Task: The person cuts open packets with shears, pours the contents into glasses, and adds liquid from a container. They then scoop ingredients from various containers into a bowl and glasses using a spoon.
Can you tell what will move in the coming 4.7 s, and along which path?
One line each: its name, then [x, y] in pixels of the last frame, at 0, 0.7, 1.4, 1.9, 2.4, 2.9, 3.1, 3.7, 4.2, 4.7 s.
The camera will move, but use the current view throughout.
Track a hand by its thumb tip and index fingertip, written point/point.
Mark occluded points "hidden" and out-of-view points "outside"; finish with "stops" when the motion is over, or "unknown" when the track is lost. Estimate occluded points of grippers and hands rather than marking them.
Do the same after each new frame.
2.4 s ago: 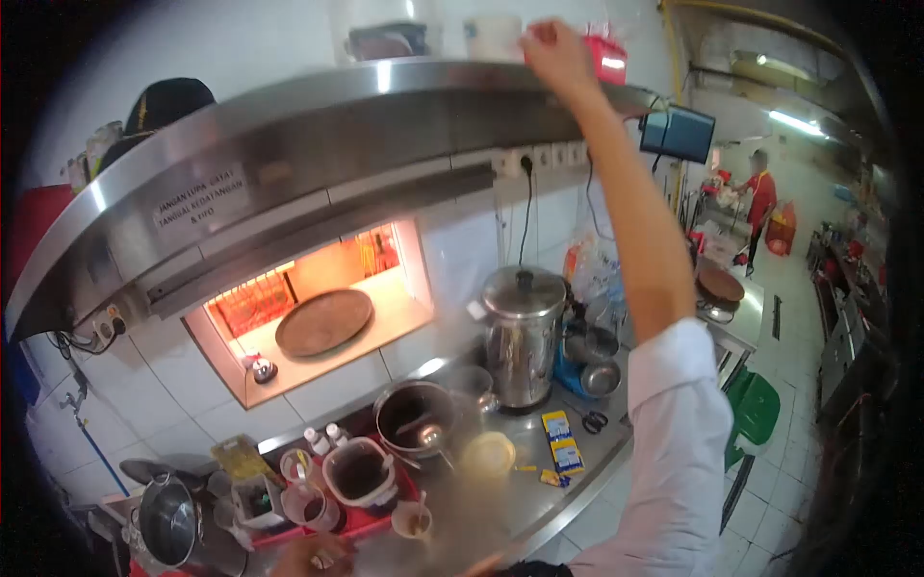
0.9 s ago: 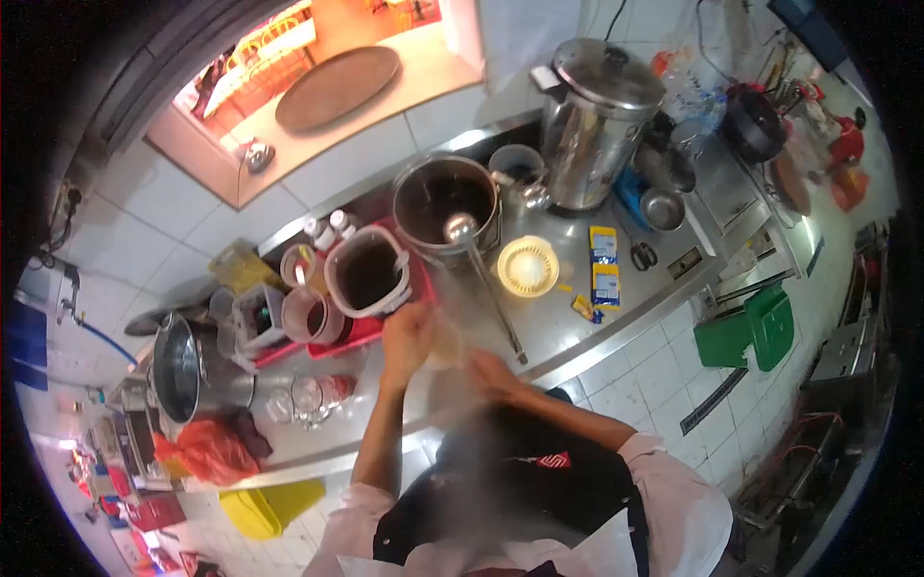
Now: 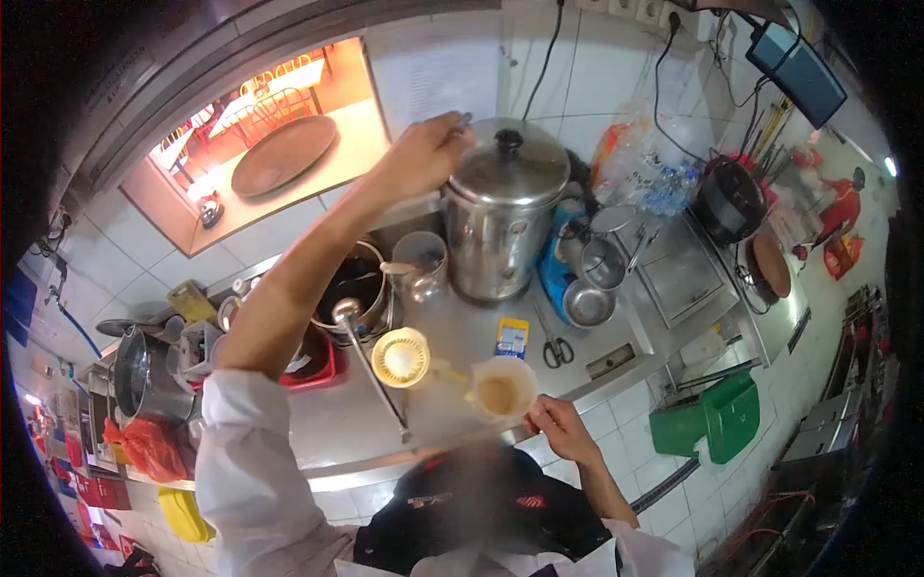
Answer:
translucent plastic measuring jug: [501, 391] [642, 144] [499, 170] [509, 147] [530, 102] [554, 118] [559, 129] [552, 137] [550, 106] [571, 133]
steel water boiler lid with black knob: [508, 160] [477, 109] [349, 132] [356, 137] [375, 134] [372, 141] [374, 144] [376, 146] [383, 144] [391, 145]
metal spoon: [462, 123] hidden hidden hidden hidden hidden hidden [237, 155] [244, 148] [251, 147]
left hand: [468, 136]/[465, 125] [482, 97]/[469, 78] [339, 119]/[331, 104] [343, 123]/[337, 107] [364, 121]/[355, 104] [359, 126]/[350, 113] [362, 129]/[353, 116] [369, 134]/[362, 114] [379, 130]/[369, 111] [384, 127]/[375, 113]
right hand: [530, 411]/[530, 422] [662, 182]/[661, 179] [508, 199]/[514, 196] [530, 126]/[545, 146] [575, 77]/[578, 99] [560, 65]/[568, 90] [537, 77]/[554, 97] [526, 86]/[546, 105] [581, 64]/[587, 87] [558, 82]/[570, 99]

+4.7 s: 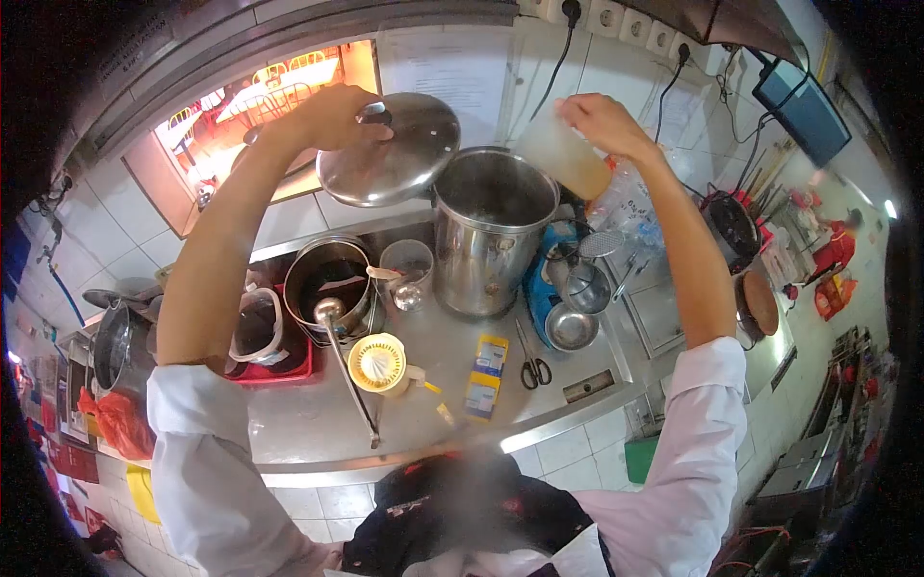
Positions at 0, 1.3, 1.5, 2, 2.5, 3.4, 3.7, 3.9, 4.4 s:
translucent plastic measuring jug: [564, 153] [576, 109] [586, 110] [646, 162] [644, 273] [365, 438] [329, 438] [310, 424] [307, 422]
steel water boiler lid with black knob: [388, 150] [429, 147] [448, 147] [494, 173] [500, 182] stops
metal spoon: [253, 136] [292, 122] [312, 118] [384, 124] [401, 131] hidden hidden hidden hidden
left hand: [383, 131]/[376, 116] [430, 128]/[419, 112] [450, 131]/[435, 114] [503, 156]/[492, 142] [511, 168]/[505, 148] [427, 160]/[430, 101] [225, 312]/[229, 300] [257, 407]/[258, 402] [292, 428]/[287, 410]
right hand: [558, 102]/[569, 121] [627, 85]/[623, 109] [638, 85]/[633, 109] [702, 142]/[696, 170] [696, 265]/[681, 290] [391, 430]/[397, 443] [347, 436]/[354, 446] [324, 449]/[328, 440] [161, 158]/[176, 111]

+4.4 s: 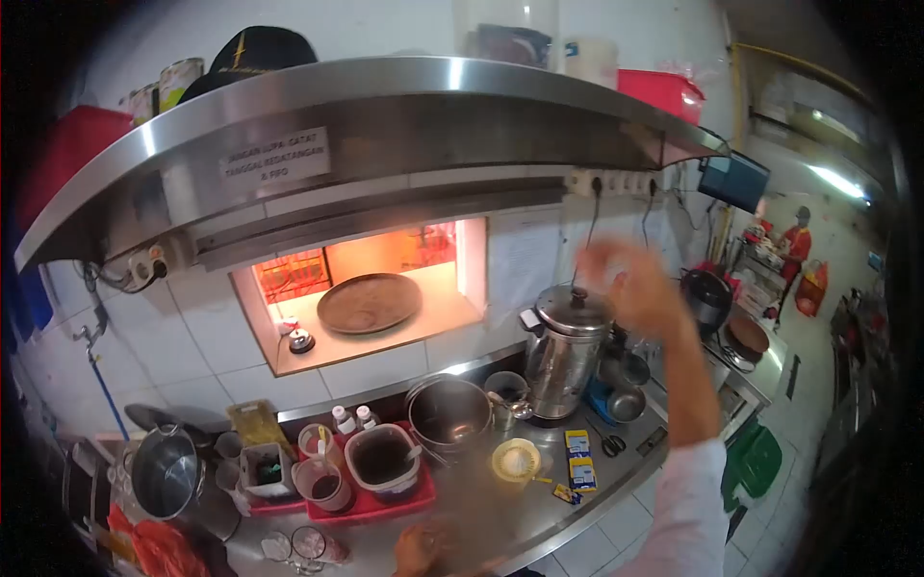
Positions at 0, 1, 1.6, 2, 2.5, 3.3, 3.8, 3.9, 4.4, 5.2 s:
round translucent plastic tub of sachets: [589, 62] [661, 58] [697, 328] [660, 354] [659, 371] [697, 194] hidden hidden hidden hidden
small clear sachet of white powder: hidden hidden hidden hidden hidden [694, 415] [716, 392] [716, 391] [678, 414] [535, 515]
left hand: [443, 538]/[433, 524] [555, 552]/[534, 529] [661, 368]/[642, 306] [637, 381]/[624, 336] [635, 408]/[624, 356] [742, 158]/[712, 149] [739, 180]/[728, 158] [735, 194]/[725, 173] [695, 361]/[689, 331] [536, 516]/[528, 513]
right hand: [586, 277]/[583, 257] [693, 66]/[695, 55] [702, 349]/[713, 339] [674, 375]/[659, 373] [634, 383]/[617, 377] [699, 420]/[696, 416] [723, 388]/[715, 389] [722, 388]/[714, 390] [686, 415]/[684, 411] [585, 498]/[575, 492]

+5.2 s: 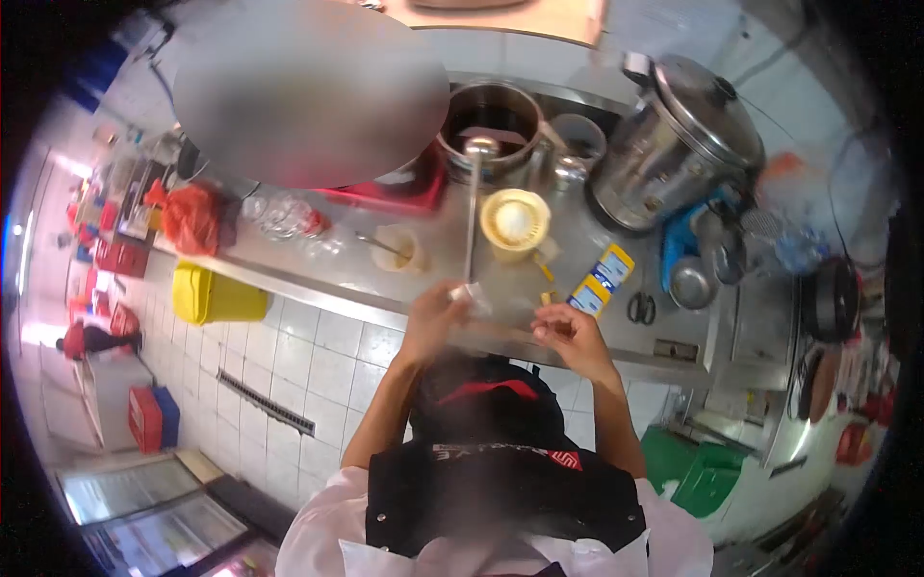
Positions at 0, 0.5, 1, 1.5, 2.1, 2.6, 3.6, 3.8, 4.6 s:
small clear sachet of white powder: [471, 299] [388, 253] [382, 244] [389, 234] [395, 233] [395, 232] [398, 227] stops
left hand: [467, 300]/[468, 290] [378, 244]/[374, 239] [380, 253]/[381, 230] [375, 231]/[383, 219] [383, 238]/[390, 223] [383, 236]/[386, 220] [383, 230]/[392, 212] [383, 220]/[395, 201] [383, 232]/[387, 222]
right hand: [536, 333]/[537, 315] [397, 267]/[396, 250] [396, 243]/[398, 239] [399, 239]/[405, 236] [401, 239]/[407, 235] [403, 241]/[407, 236] [403, 239]/[405, 218] stops

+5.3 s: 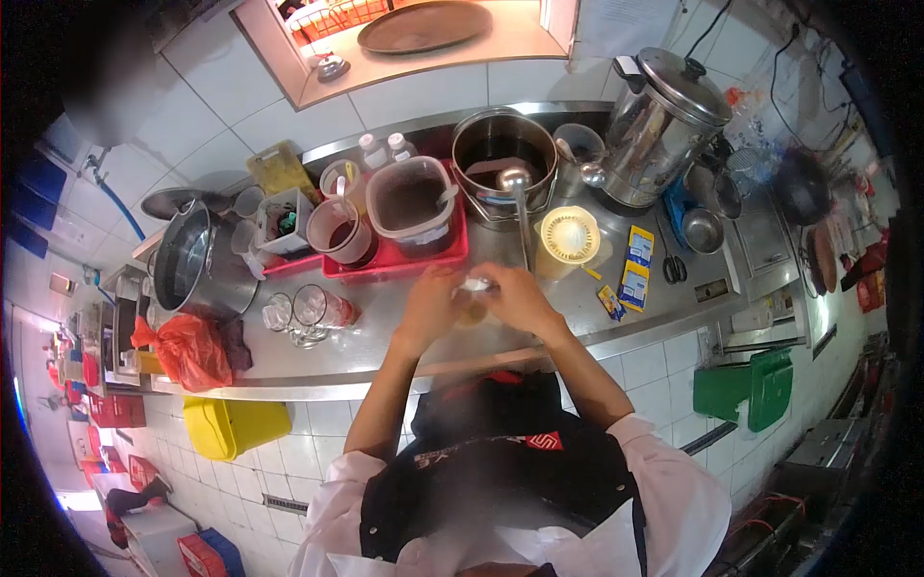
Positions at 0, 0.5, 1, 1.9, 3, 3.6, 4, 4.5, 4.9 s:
small clear sachet of white powder: [476, 284] [487, 273] [455, 283] [472, 273] [485, 269] [480, 272] [551, 293] [596, 301] [598, 299]
black-handled scissors: [673, 263] [673, 263] [675, 265] [693, 287] [557, 293] [543, 295] [608, 326] [642, 336] [642, 335]
left hand: [466, 295]/[464, 282] [484, 275]/[480, 265] [464, 282]/[462, 275] [489, 274]/[478, 263] [481, 284]/[468, 271] [474, 286]/[466, 273] [548, 300]/[543, 287] [590, 297]/[594, 292] [587, 305]/[591, 298]
right hand: [480, 295]/[476, 276] [511, 283]/[516, 268] [673, 274]/[677, 268] [689, 292]/[689, 273] [559, 319]/[551, 284] [545, 320]/[542, 288] [603, 347]/[609, 317] [634, 353]/[644, 329] [633, 352]/[640, 332]

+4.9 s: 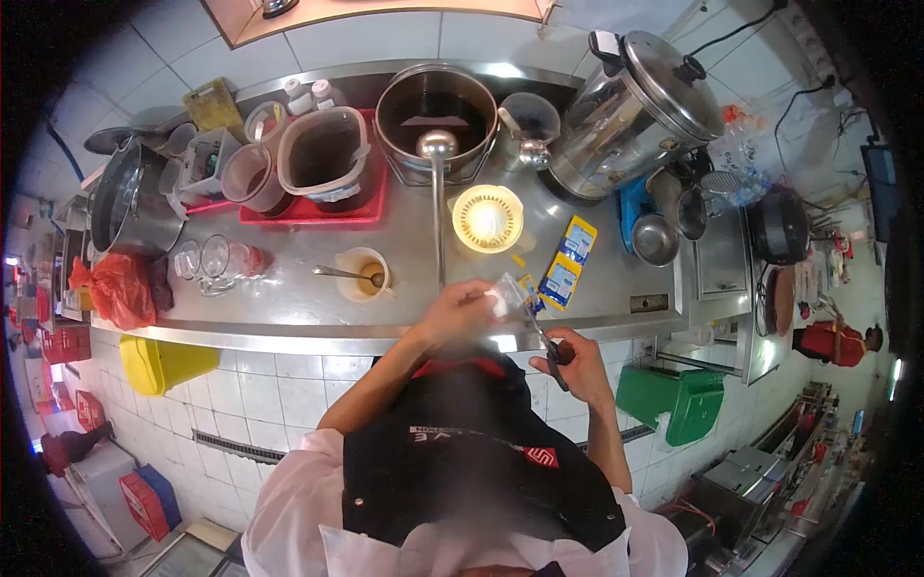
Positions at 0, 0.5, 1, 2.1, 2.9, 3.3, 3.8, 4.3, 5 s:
metal spoon: [345, 273] [345, 273] [345, 273] [345, 273] [345, 273] [345, 273] [345, 273] [386, 277] [375, 275]
small clear sachet of white powder: [505, 296] [385, 301] [369, 259] [373, 268] [375, 268] [506, 301] hidden hidden hidden
black-handled scissors: [547, 346] [524, 318] [509, 310] [539, 325] [588, 282] stops
left hand: [490, 301]/[499, 292] [381, 305]/[386, 286] [356, 278]/[362, 261] [364, 271]/[364, 270] [373, 265]/[371, 259] [505, 301]/[499, 287] [371, 341]/[350, 312] [373, 301]/[365, 257] [369, 312]/[364, 260]
right hand: [532, 363]/[547, 341] [521, 346]/[540, 324] [508, 340]/[520, 315] [541, 348]/[557, 326] [586, 295]/[595, 286] [535, 309]/[540, 298] [334, 279]/[325, 253] [359, 280]/[363, 274] [344, 281]/[357, 279]

